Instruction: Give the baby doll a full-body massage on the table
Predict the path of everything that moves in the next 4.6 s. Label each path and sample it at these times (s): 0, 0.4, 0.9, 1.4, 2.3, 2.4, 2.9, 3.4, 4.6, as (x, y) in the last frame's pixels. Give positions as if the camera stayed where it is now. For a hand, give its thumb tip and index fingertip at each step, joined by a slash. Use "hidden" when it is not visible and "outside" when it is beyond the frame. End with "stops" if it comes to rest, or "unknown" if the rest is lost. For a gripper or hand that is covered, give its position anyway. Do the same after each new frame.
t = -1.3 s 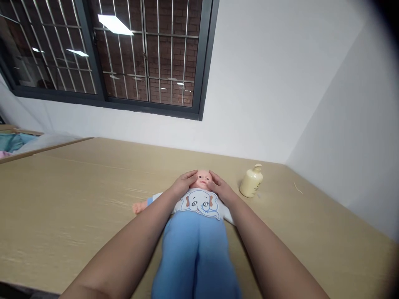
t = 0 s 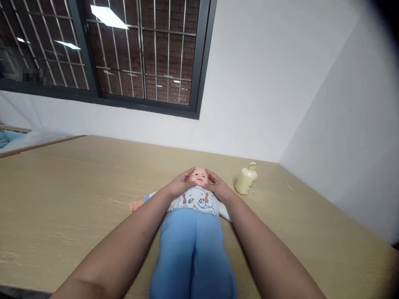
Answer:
left hand: (198, 184)/(196, 169) (197, 178)/(195, 169) (198, 183)/(196, 169) (193, 175)/(194, 170) (194, 176)/(195, 171) (194, 175)/(194, 171) (199, 185)/(196, 171) (195, 175)/(195, 172) (199, 183)/(196, 172)
right hand: (203, 185)/(205, 169) (203, 180)/(205, 170) (201, 186)/(205, 169) (207, 176)/(205, 170) (206, 180)/(203, 171) (207, 177)/(203, 172) (200, 186)/(203, 169) (207, 178)/(204, 171) (201, 185)/(205, 172)

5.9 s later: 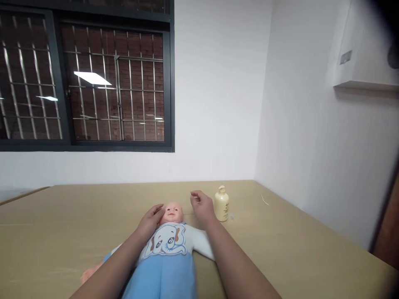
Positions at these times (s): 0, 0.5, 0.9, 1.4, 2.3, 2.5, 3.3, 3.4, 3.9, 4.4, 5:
left hand: (166, 208)/(164, 205) (203, 183)/(205, 188) (211, 183)/(214, 187) (175, 186)/(180, 188) (143, 177)/(158, 176) (144, 178)/(159, 176) (147, 180)/(162, 179) (155, 181)/(168, 182) (146, 180)/(155, 180) (163, 186)/(169, 194) (158, 186)/(172, 187)
right hand: (192, 197)/(190, 194) (226, 185)/(219, 186) (224, 186)/(219, 187) (177, 200)/(176, 190) (137, 237)/(148, 200) (126, 256)/(143, 200) (130, 267)/(146, 196) (136, 256)/(153, 193) (132, 259)/(143, 204) (152, 225)/(161, 193) (147, 228)/(156, 197)

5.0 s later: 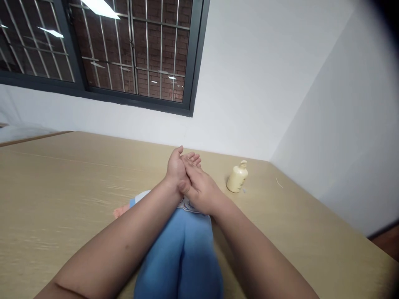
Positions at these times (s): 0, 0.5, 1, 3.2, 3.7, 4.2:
baby doll in blue and white outfit: (186, 219) (186, 219) (186, 219) (174, 221) (175, 220) (184, 227)
left hand: (182, 146)/(195, 150) (172, 146)/(188, 151) (172, 145)/(188, 148) unknown
right hand: (175, 184)/(181, 157) (171, 191)/(175, 166) (174, 183)/(179, 164) (179, 190)/(172, 194) (179, 190)/(174, 193) (181, 191)/(181, 194)

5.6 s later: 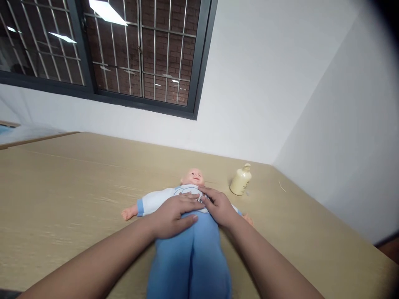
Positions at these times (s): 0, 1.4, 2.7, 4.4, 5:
baby doll in blue and white outfit: (196, 224) (191, 221) (190, 219) (192, 221) (195, 206)
left hand: (198, 225)/(211, 213) (186, 201)/(190, 190) (183, 191)/(186, 188) (156, 214)/(176, 193) (159, 189)/(151, 187)
right hand: (202, 198)/(197, 189) (203, 195)/(199, 189) (201, 199)/(196, 189) (220, 218)/(212, 199) (224, 200)/(235, 198)

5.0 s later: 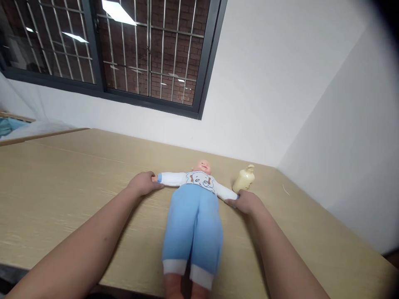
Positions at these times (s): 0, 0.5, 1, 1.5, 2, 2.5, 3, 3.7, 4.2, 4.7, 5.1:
left hand: (163, 186)/(156, 183) (160, 179)/(157, 182) (161, 180)/(156, 184) (158, 181)/(157, 182) (158, 178)/(154, 185) (158, 181)/(157, 183) stops
right hand: (226, 199)/(237, 198) (236, 199)/(238, 199) (238, 194)/(238, 195) (241, 195)/(239, 194) (238, 194)/(241, 197) (240, 196)/(239, 196) (236, 193)/(240, 197) (238, 197)/(239, 198) (236, 192)/(240, 199) stops

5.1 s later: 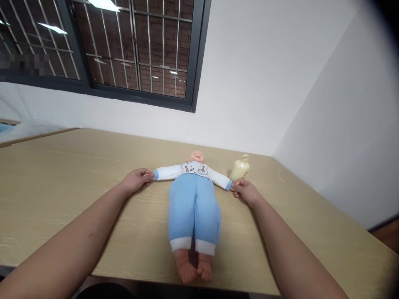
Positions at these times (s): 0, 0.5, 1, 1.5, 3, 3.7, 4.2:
left hand: (156, 176)/(153, 179) (153, 178)/(155, 176) (157, 176)/(155, 178) (154, 178)/(156, 176) (160, 173)/(157, 172) (187, 199)/(187, 174) (161, 172)/(160, 169)
right hand: (231, 184)/(235, 188) (236, 185)/(232, 183) (233, 185)/(236, 187) (237, 187)/(234, 183) (232, 180)/(230, 179) (205, 197)/(202, 179) (229, 176)/(229, 174)

